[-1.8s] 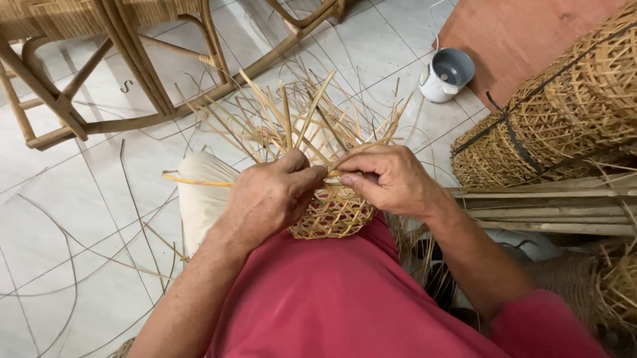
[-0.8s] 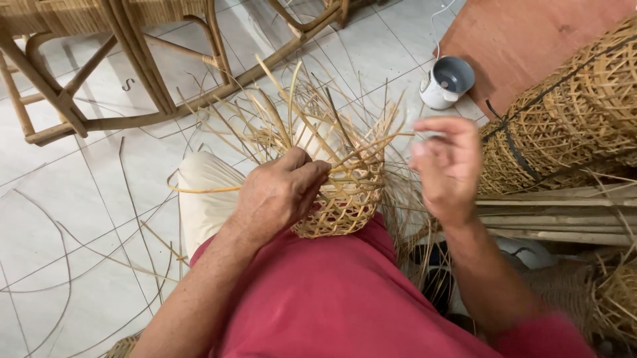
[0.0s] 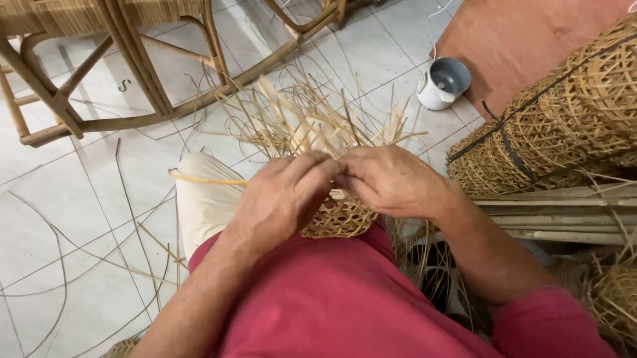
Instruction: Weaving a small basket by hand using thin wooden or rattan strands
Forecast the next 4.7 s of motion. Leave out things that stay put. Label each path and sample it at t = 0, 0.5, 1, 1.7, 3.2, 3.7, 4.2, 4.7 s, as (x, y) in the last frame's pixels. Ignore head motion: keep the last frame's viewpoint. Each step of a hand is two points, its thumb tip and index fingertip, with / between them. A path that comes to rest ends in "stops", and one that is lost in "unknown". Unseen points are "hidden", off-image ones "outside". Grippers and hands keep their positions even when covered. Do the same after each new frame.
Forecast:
small woven rattan basket: (335, 202) (334, 203) (329, 203) (324, 199) (323, 203) (326, 197) (327, 196) (322, 193)
left hand: (329, 182)/(341, 169) (305, 185)/(332, 164) (290, 177)/(297, 167) (290, 216)/(287, 209) (311, 180)/(324, 160) (319, 182)/(319, 160) (309, 189)/(312, 167) (303, 178)/(301, 156)
right hand: (345, 173)/(333, 175) (337, 172)/(337, 179) (334, 177)/(336, 182) (332, 184)/(331, 186) (343, 168)/(338, 175) (358, 163)/(328, 159) (396, 168)/(384, 161) (364, 225)/(349, 213)

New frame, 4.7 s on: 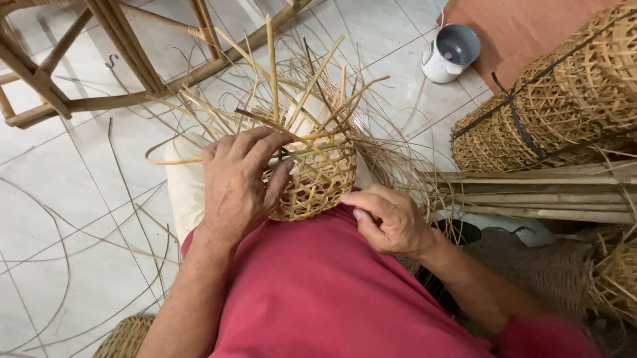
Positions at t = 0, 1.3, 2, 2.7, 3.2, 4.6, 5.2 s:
small woven rattan basket: (312, 177) (327, 180) (332, 180) (322, 186) stops
left hand: (291, 161)/(288, 137) (305, 188)/(308, 173) (317, 175)/(312, 154) (320, 176)/(315, 140) (308, 171)/(316, 149) (309, 173)/(300, 175) (311, 179)/(300, 169)
right hand: (358, 209)/(343, 197) (385, 152)/(387, 122) (415, 148)/(426, 128) (341, 165)/(331, 145) (337, 161)/(330, 151) (330, 146)/(323, 156) (334, 145)/(324, 157)

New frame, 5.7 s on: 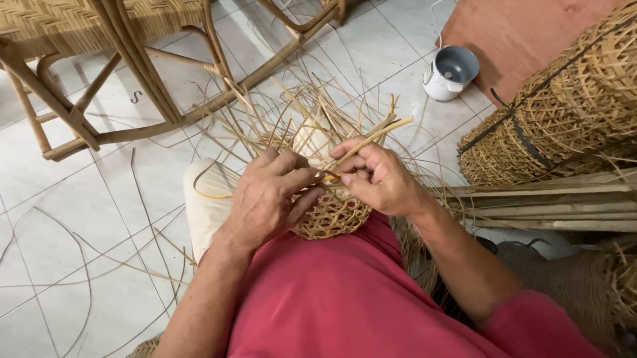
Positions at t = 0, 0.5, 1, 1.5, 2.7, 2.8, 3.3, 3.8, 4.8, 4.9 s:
small woven rattan basket: (331, 203) (325, 203) (328, 205) (333, 211) (325, 211) (324, 212) (327, 215) (327, 214) (323, 204) (321, 205)
left hand: (321, 190)/(316, 183) (318, 173)/(327, 167) (319, 180)/(318, 175) (324, 198)/(328, 175) (318, 197)/(316, 182) (318, 196)/(315, 182) (321, 200)/(318, 178) (319, 199)/(316, 183) (312, 195)/(315, 178) (311, 194)/(313, 177)
right hand: (343, 180)/(331, 160) (332, 173)/(328, 161) (331, 172)/(329, 163) (338, 162)/(337, 177) (324, 177)/(325, 177) (324, 176)/(324, 173) (321, 172)/(326, 176) (322, 172)/(331, 181) (323, 165)/(321, 168) (321, 167)/(321, 169)

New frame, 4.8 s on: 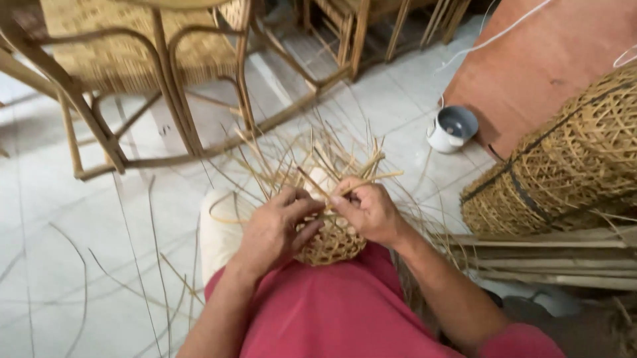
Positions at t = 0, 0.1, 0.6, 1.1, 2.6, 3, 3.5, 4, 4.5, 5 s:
left hand: (321, 225)/(324, 210) (319, 223)/(322, 209) (316, 223)/(319, 211) (321, 223)/(322, 212) (327, 223)/(322, 211) (321, 218)/(318, 208) (317, 219)/(316, 214) (311, 224)/(312, 219) stops
right hand: (331, 199)/(330, 202) (330, 200)/(330, 203) (334, 203)/(330, 203) (346, 224)/(339, 210) (336, 212)/(332, 217) (330, 213)/(326, 212) (343, 201)/(325, 205) (335, 203)/(320, 207) (336, 205)/(321, 212) (337, 204)/(322, 215)

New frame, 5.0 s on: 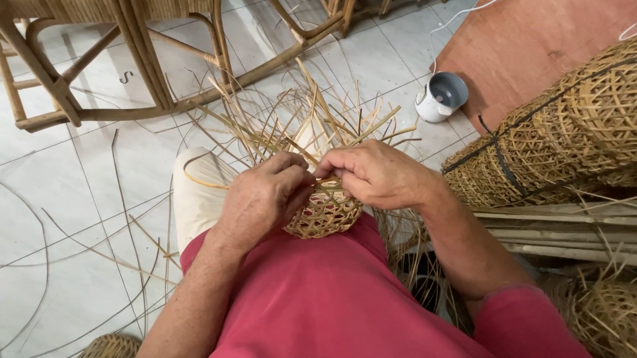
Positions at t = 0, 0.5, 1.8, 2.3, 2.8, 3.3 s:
left hand: (311, 190)/(306, 184) (309, 186)/(306, 186) (309, 168)/(319, 159) (303, 171)/(296, 168) (277, 212)/(273, 202) (284, 249)/(273, 255)
right hand: (340, 168)/(321, 180) (338, 168)/(320, 177) (333, 178)/(329, 180) (336, 179)/(329, 178) (332, 179)/(326, 180) (329, 185)/(327, 186)

